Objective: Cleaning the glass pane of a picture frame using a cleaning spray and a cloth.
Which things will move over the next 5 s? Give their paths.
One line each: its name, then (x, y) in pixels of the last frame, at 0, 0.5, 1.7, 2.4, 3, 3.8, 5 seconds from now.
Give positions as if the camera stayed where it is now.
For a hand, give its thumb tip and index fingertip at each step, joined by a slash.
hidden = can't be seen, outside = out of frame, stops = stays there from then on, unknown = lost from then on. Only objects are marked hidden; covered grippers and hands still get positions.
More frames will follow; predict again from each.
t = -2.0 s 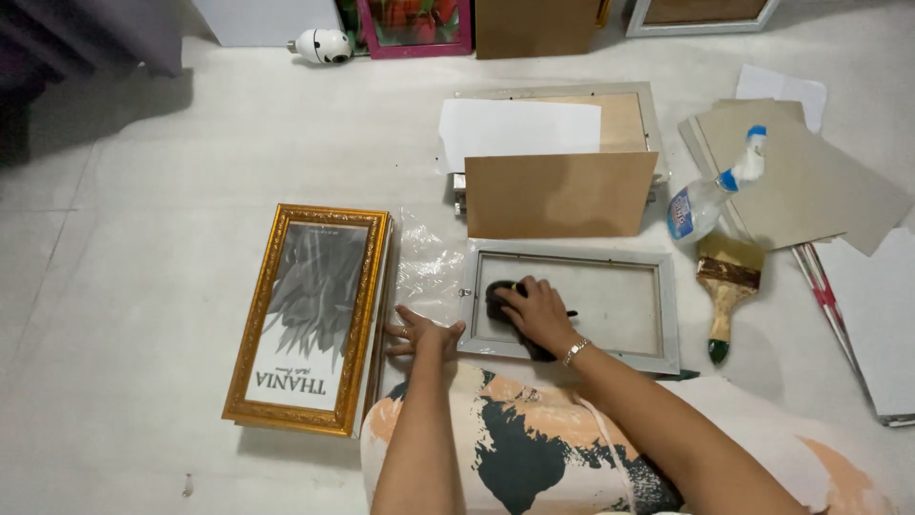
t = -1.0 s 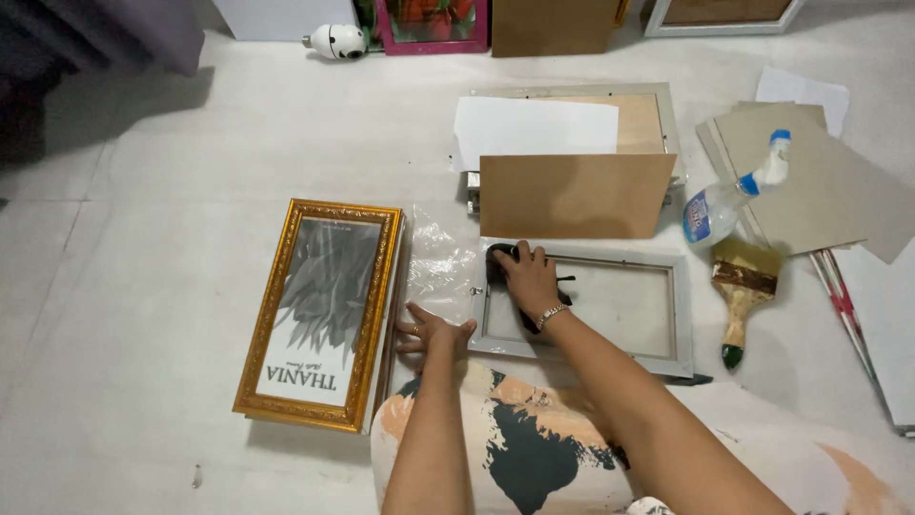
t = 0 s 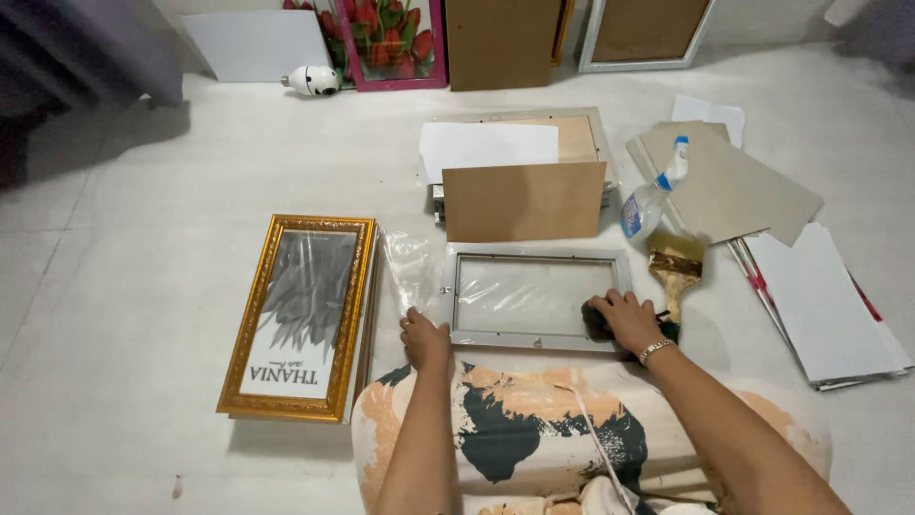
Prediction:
black cleaning cloth: (608, 322) (523, 314) (554, 299) (578, 291) (512, 288) (476, 285) (478, 300)
left hand: (446, 326)/(415, 313) (456, 323)/(440, 318) (446, 318)/(418, 304) (456, 325)/(441, 310) (456, 319)/(443, 303) stops
right hand: (614, 318)/(593, 307) (501, 311)/(487, 305) (552, 303)/(544, 285) (572, 281)/(578, 264) (501, 280)/(505, 260) (464, 280)/(462, 260) (467, 297)/(466, 275)

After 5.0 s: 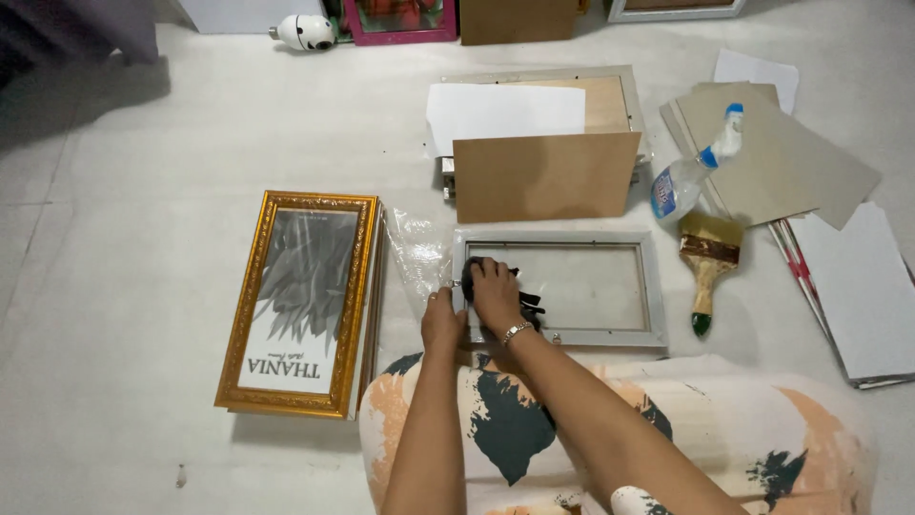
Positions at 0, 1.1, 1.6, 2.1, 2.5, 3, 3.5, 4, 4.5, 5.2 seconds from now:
black cleaning cloth: (489, 292) (496, 297) (627, 312) (558, 309) (496, 309) (626, 313) (614, 275) (593, 323) (587, 286) (533, 300)
left hand: (463, 312)/(451, 295) (464, 315)/(451, 297) (463, 316)/(451, 297) (464, 317)/(450, 298) (450, 301)/(451, 297) (466, 309)/(453, 295) (468, 309)/(452, 294) (545, 320)/(523, 292) (608, 293)/(602, 286) (550, 301)/(550, 289)
right hand: (477, 289)/(475, 265) (490, 298)/(473, 282) (625, 305)/(601, 293) (553, 304)/(531, 303) (486, 310)/(468, 308) (624, 298)/(595, 293) (603, 260)/(602, 242) (598, 317)/(598, 286) (636, 289)/(631, 277) (632, 278)/(628, 270)

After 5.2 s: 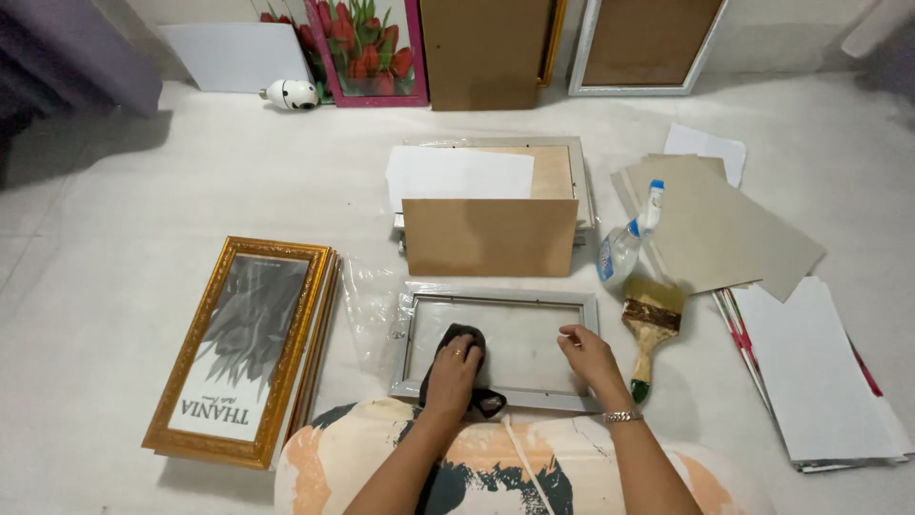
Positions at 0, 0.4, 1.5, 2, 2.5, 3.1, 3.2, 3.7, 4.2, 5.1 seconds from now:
black cleaning cloth: (460, 360) (445, 343) (422, 386) (425, 335) (426, 360) (450, 370) (457, 350) (489, 381) (511, 340) (540, 376)
left hand: (477, 363)/(477, 350) (458, 345)/(469, 332) (424, 380)/(430, 372) (434, 320)/(437, 316) (435, 345)/(442, 334) (457, 372)/(473, 357) (467, 346)/(478, 334) (506, 380)/(516, 373) (529, 335)/(541, 319) (557, 373)/(570, 364)
right hand: (562, 342)/(562, 333) (573, 341)/(584, 327) (562, 350)/(582, 329) (567, 350)/(583, 332) (570, 350)/(592, 331) (570, 347)/(592, 330) (569, 347)/(591, 330) (568, 347)/(591, 330) (572, 346)/(592, 330) (602, 334)/(606, 318)

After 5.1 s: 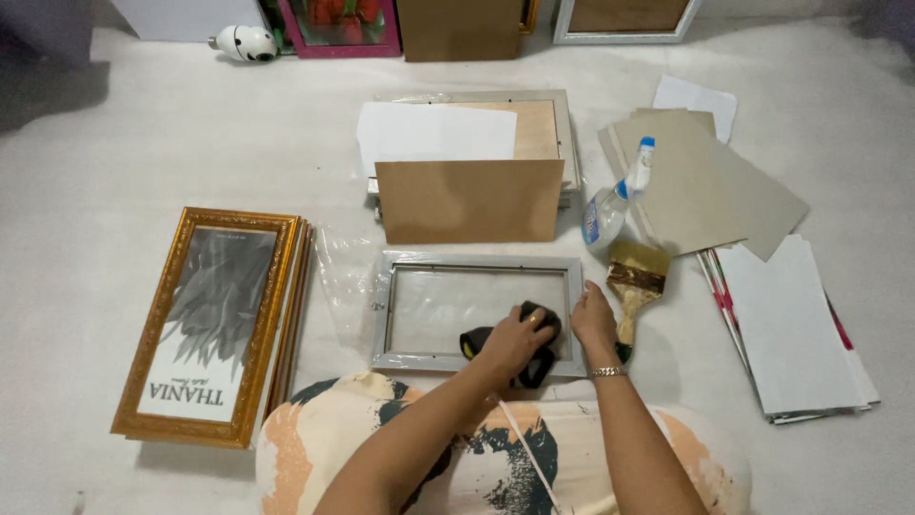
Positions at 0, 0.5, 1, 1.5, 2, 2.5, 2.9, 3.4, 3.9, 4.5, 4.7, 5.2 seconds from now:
black cleaning cloth: (520, 343) (536, 304) (526, 347) (525, 305) (502, 349) (481, 315) (460, 326) (445, 350) (436, 296) (416, 332) (419, 302) (403, 361)
left hand: (537, 340)/(550, 331) (558, 287)/(566, 270) (546, 348)/(557, 345) (550, 294)/(562, 284) (514, 355)/(530, 346) (495, 322)/(510, 305) (482, 323)/(487, 316) (455, 349)/(462, 342) (455, 286)/(457, 278) (424, 327)/(437, 312) (427, 298)/(439, 281) (408, 352)/(420, 339)

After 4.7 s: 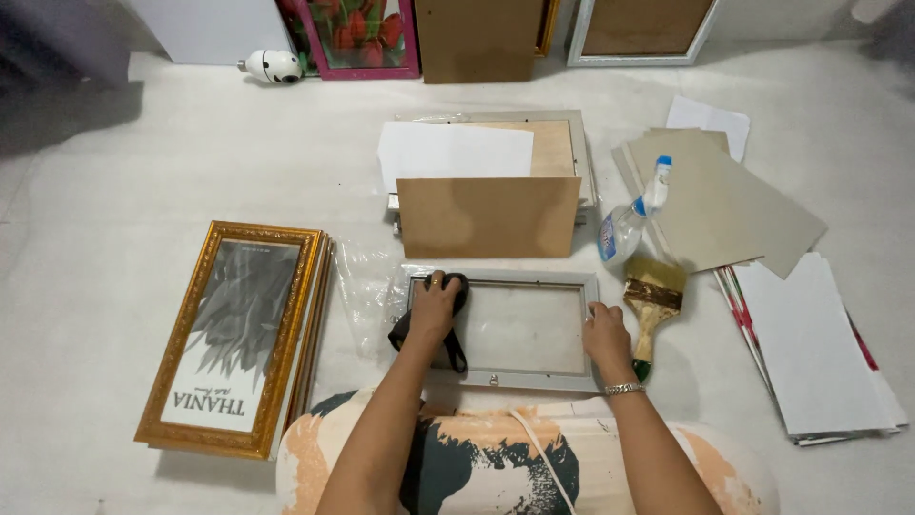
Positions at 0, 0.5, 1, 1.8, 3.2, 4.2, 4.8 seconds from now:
black cleaning cloth: (435, 313) (418, 372) (426, 318) (426, 314) (499, 317) (538, 338) (551, 316)
left hand: (443, 310)/(454, 293) (423, 363)/(435, 350) (436, 305)/(444, 289) (437, 302)/(442, 284) (521, 314)/(539, 298) (566, 354)/(570, 328) (579, 312)/(581, 289)

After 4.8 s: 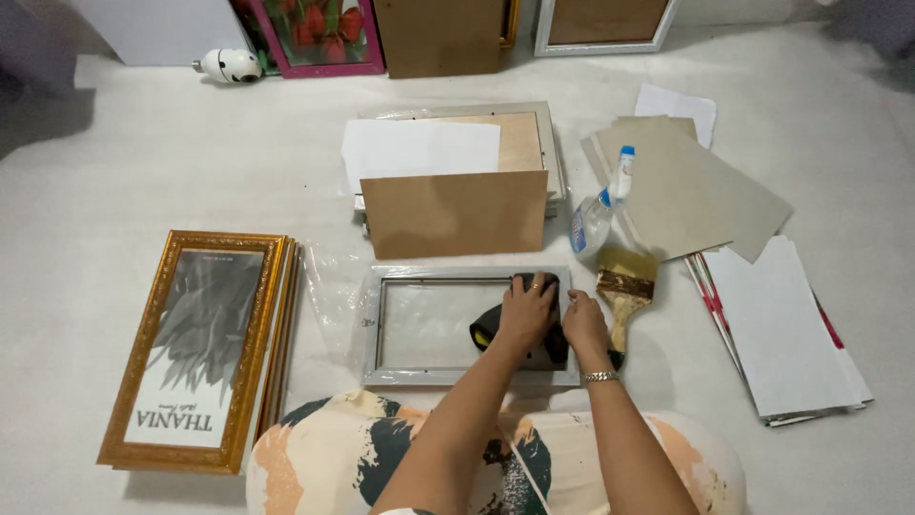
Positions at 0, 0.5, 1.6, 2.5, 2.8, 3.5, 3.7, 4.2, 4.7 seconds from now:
black cleaning cloth: (523, 315) (520, 354) (496, 347) (433, 326) (505, 329) (454, 327) (395, 324) (479, 325) (500, 329)
left hand: (551, 310)/(552, 286) (536, 355)/(550, 347) (519, 350)/(530, 345) (450, 316)/(455, 300) (525, 310)/(527, 301) (468, 315)/(473, 296) (402, 317)/(403, 293) (484, 307)/(479, 293) (513, 326)/(524, 304)

